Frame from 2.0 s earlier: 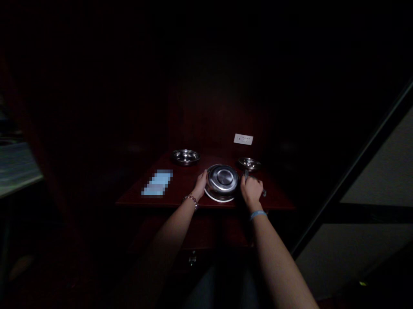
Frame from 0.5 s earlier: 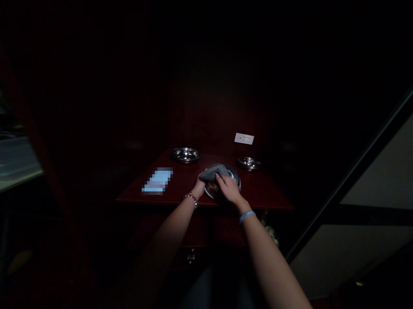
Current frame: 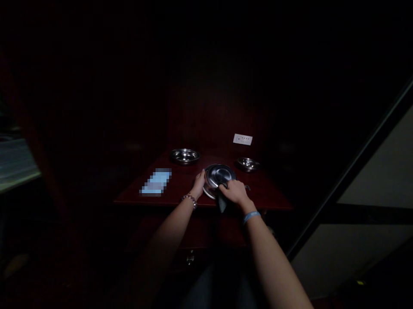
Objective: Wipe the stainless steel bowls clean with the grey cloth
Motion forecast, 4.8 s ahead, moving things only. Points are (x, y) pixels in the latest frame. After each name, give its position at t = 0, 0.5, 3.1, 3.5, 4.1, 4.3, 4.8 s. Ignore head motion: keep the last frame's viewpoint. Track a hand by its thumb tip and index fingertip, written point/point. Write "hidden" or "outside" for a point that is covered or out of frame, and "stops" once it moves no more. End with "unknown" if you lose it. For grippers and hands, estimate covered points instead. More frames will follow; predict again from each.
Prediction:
grey cloth: hidden hidden (241, 181) (257, 180) (250, 178) (249, 176) (241, 171)

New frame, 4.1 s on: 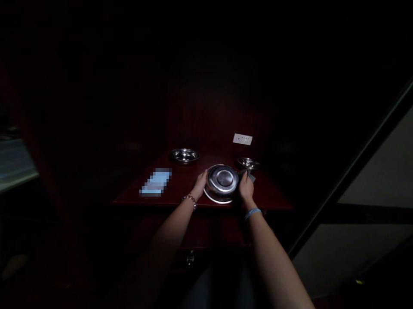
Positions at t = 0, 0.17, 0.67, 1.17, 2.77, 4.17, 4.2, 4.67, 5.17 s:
grey cloth: (250, 178) (249, 176) (241, 171) (213, 172) (220, 171) (221, 170) (224, 169) (238, 174) (210, 173)
right hand: (237, 172)/(240, 175) (249, 172)/(244, 175) (238, 170)/(236, 164) (207, 184)/(203, 174) (213, 182)/(208, 172) (214, 183)/(209, 173) (216, 182)/(212, 171) (235, 175)/(236, 170) (201, 188)/(197, 178)

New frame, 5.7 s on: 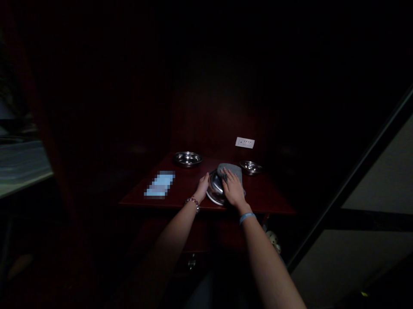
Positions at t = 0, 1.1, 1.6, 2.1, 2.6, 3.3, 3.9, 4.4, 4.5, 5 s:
grey cloth: (230, 173) (218, 172) (243, 177) (237, 172) (217, 172) (240, 176) (228, 171) (222, 171) (222, 171) (243, 177)
right hand: (223, 181)/(221, 171) (211, 184)/(208, 174) (241, 178)/(240, 177) (229, 178)/(230, 170) (209, 185)/(206, 176) (236, 178)/(237, 173) (221, 179)/(219, 170) (216, 181)/(213, 171) (216, 181)/(212, 172) (239, 178)/(239, 174)

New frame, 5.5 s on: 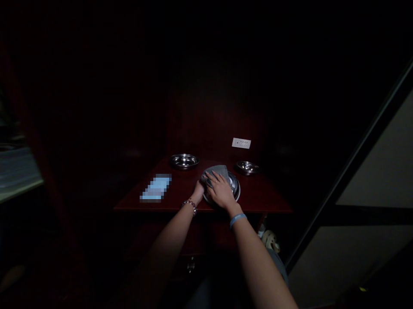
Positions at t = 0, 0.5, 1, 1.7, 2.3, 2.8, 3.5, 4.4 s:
grey cloth: (215, 173) (233, 177) (231, 176) (210, 178) (231, 175) (212, 176) (231, 177) (215, 175)
right hand: (208, 186)/(204, 176) (232, 177)/(232, 173) (225, 183)/(227, 174) (204, 193)/(199, 183) (228, 180)/(230, 174) (203, 189)/(202, 177) (228, 182)/(232, 174) (207, 184)/(206, 174)

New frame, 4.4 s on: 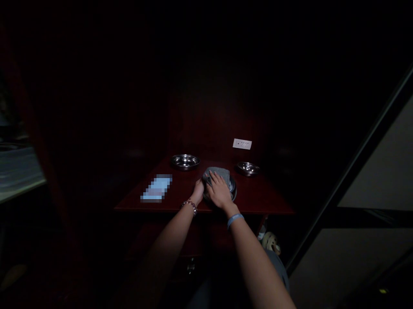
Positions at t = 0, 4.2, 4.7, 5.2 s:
large stainless steel bowl: (221, 187) (224, 175) (218, 178) (227, 174)
grey cloth: (216, 175) (228, 186) (233, 183) (236, 183)
left hand: (207, 175)/(209, 177) (211, 178)/(217, 176) (205, 172)/(212, 172) (206, 172)/(215, 173)
right hand: (208, 185)/(207, 175) (240, 181)/(233, 176) (236, 173)/(230, 173) (242, 175)/(234, 174)

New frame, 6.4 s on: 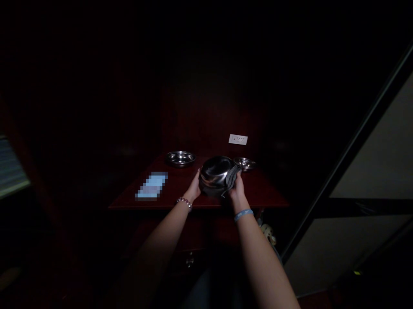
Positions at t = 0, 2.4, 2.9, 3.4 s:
grey cloth: (231, 179) (200, 184) (200, 182) (206, 177)
right hand: (236, 168)/(229, 166) (194, 202)/(201, 178) (206, 195)/(201, 181) (211, 179)/(210, 174)

